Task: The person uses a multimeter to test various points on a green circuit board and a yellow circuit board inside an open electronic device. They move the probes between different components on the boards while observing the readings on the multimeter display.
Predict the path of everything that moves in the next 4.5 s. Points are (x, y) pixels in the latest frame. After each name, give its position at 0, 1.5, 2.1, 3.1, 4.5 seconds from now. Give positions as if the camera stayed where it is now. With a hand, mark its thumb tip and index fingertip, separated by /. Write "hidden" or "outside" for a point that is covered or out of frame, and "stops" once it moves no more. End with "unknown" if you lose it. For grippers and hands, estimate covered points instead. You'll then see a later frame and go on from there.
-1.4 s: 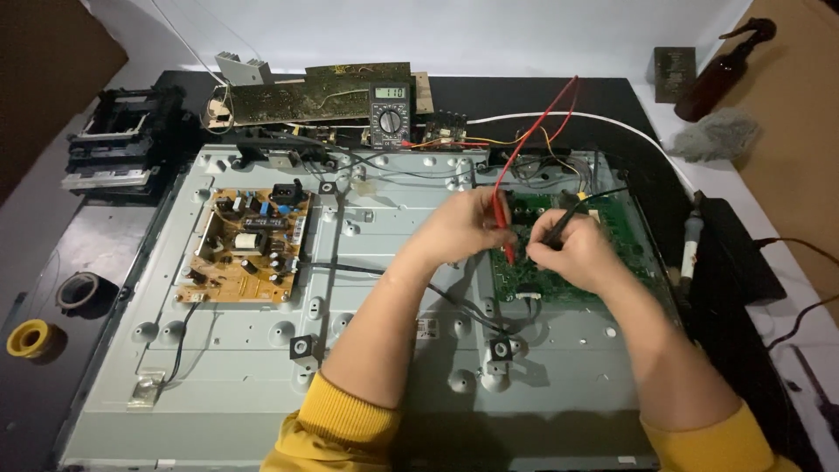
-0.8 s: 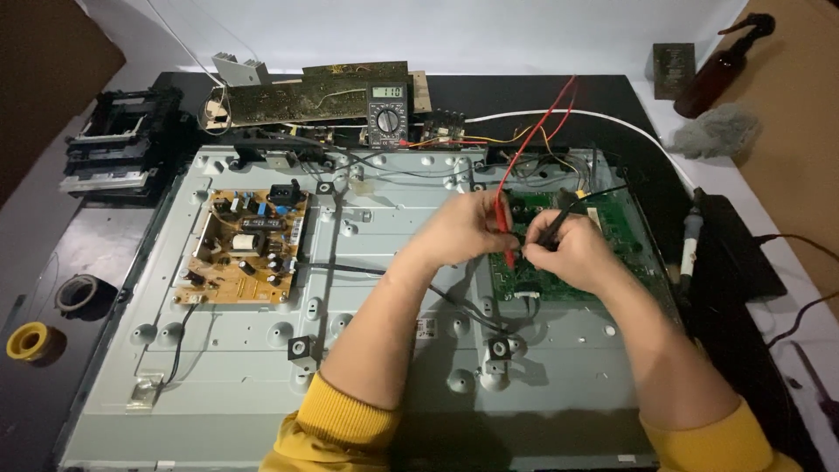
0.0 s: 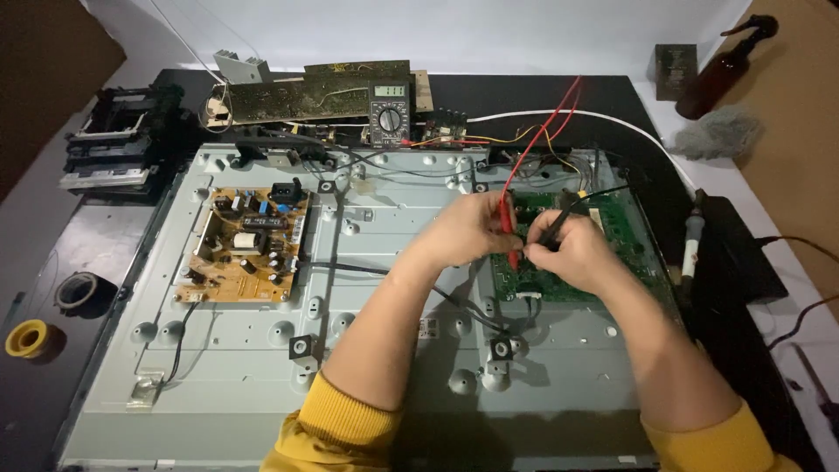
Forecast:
black multimeter probe: (553, 229) (543, 242) stops
left hand: (515, 244)/(507, 232) (505, 258)/(505, 237) (507, 259)/(505, 236) (493, 256)/(498, 235) (503, 260)/(501, 237)
right hand: (532, 247)/(529, 247) (522, 253)/(523, 259) (524, 255)/(525, 258) (520, 260)/(521, 260) (517, 259)/(517, 263)

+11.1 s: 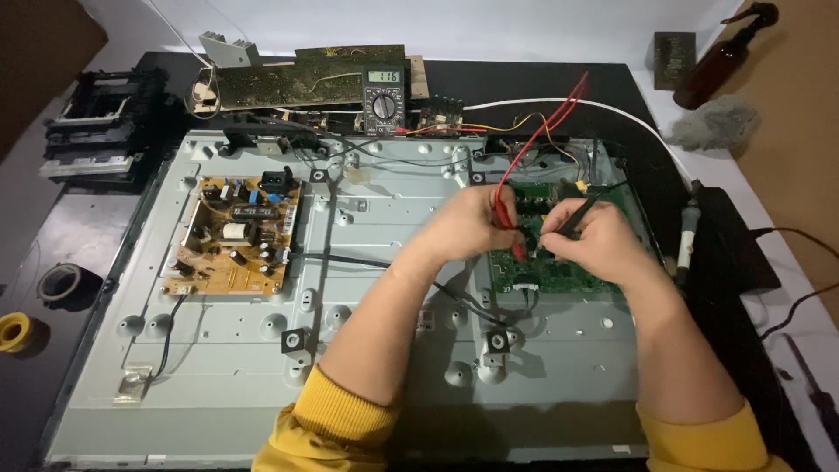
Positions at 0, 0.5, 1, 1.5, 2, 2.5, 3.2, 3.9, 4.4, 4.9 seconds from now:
black multimeter probe: (568, 226) (564, 227) (564, 227) (563, 226) (563, 226) (570, 222) (573, 219) (571, 219) (575, 223) (588, 221)
right hand: (545, 239)/(544, 240) (541, 242)/(542, 243) (541, 241)/(544, 240) (540, 242)/(544, 242) (544, 241)/(545, 241) (548, 231)/(549, 230) (551, 231)/(550, 230) (546, 235)/(548, 236) (553, 238)/(555, 231) (569, 232)/(573, 221)

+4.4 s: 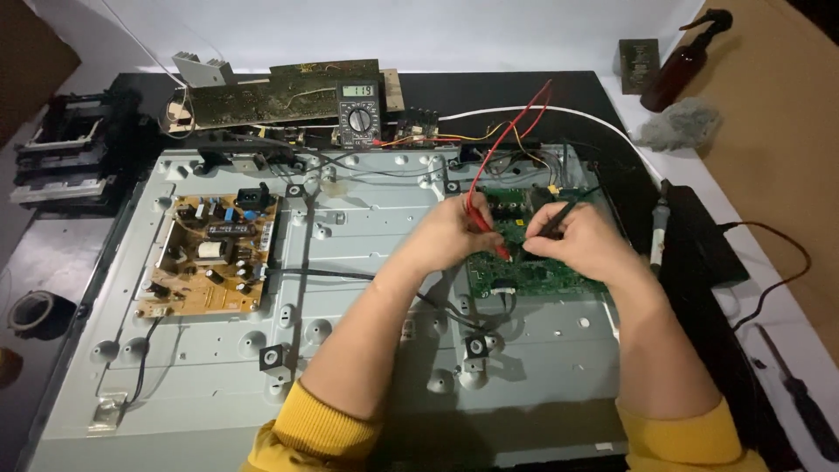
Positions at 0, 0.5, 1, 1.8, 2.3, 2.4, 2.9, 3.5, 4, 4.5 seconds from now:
right hand: (528, 243)/(530, 236) (543, 236)/(546, 225) (541, 242)/(544, 231) stops

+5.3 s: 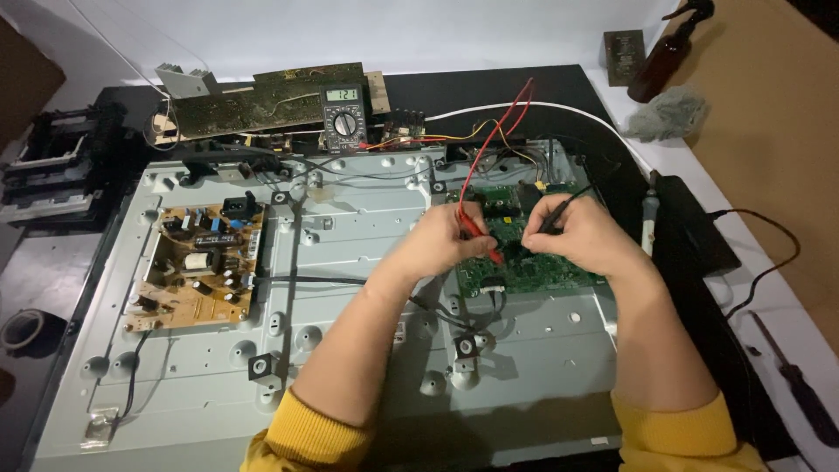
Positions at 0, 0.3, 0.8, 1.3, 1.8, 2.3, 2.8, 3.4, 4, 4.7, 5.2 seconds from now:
red multimeter probe: (478, 236) (478, 236) (480, 238) (478, 228) (461, 170) (394, 172) (308, 223) (400, 180) (450, 196) (449, 201) (467, 195)
black multimeter probe: (547, 223) (547, 223) (548, 224) (555, 215) (573, 188) (570, 194) (573, 189) (579, 182) (547, 199) (540, 201) (533, 189)
left hand: (491, 246)/(484, 242) (491, 244)/(483, 241) (495, 248)/(488, 244) (494, 233)/(486, 231) (476, 160)/(469, 169) (405, 168)/(411, 158) (330, 213)/(339, 202) (398, 175)/(403, 181) (448, 189)/(442, 188) (449, 194)/(439, 194) (470, 191)/(460, 185)
right hand: (523, 243)/(529, 235) (526, 241)/(529, 234) (529, 240)/(533, 236) (533, 231)/(539, 220) (551, 192)/(561, 185) (546, 212)/(548, 194) (560, 196)/(561, 192) (555, 204)/(553, 202) (525, 204)/(532, 200) (519, 207)/(523, 205) (511, 207)/(515, 203)

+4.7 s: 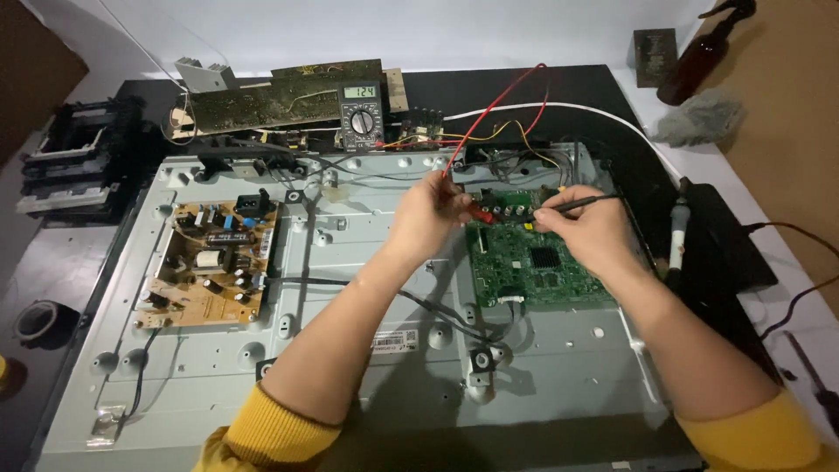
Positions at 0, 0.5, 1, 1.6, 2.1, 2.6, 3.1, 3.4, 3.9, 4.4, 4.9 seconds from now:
red multimeter probe: (467, 203) (486, 198) (504, 191) (377, 197) (318, 119) (375, 182) (333, 97) outside (99, 170) (66, 250) (63, 255)
black multimeter probe: (564, 207) (556, 194) (541, 194) (597, 156) (768, 4) (552, 103) (527, 3) outside (266, 134) (303, 167) (299, 170)
left hand: (467, 197)/(456, 196) (489, 194)/(479, 188) (500, 197)/(496, 184) (372, 173)/(365, 189) (289, 84)/(305, 93) (384, 186)/(377, 170) (332, 60)/(323, 65) outside (79, 124)/(71, 144) (68, 255)/(29, 237) (66, 247)/(28, 256)
right hand: (541, 212)/(545, 210) (532, 212)/(536, 207) (529, 200)/(531, 197) (570, 153)/(578, 173) (724, 12)/(748, 9) (525, 100)/(563, 127) outside/(532, 15) outside (249, 119)/(257, 133) (290, 181)/(289, 165) (281, 183)/(281, 172)

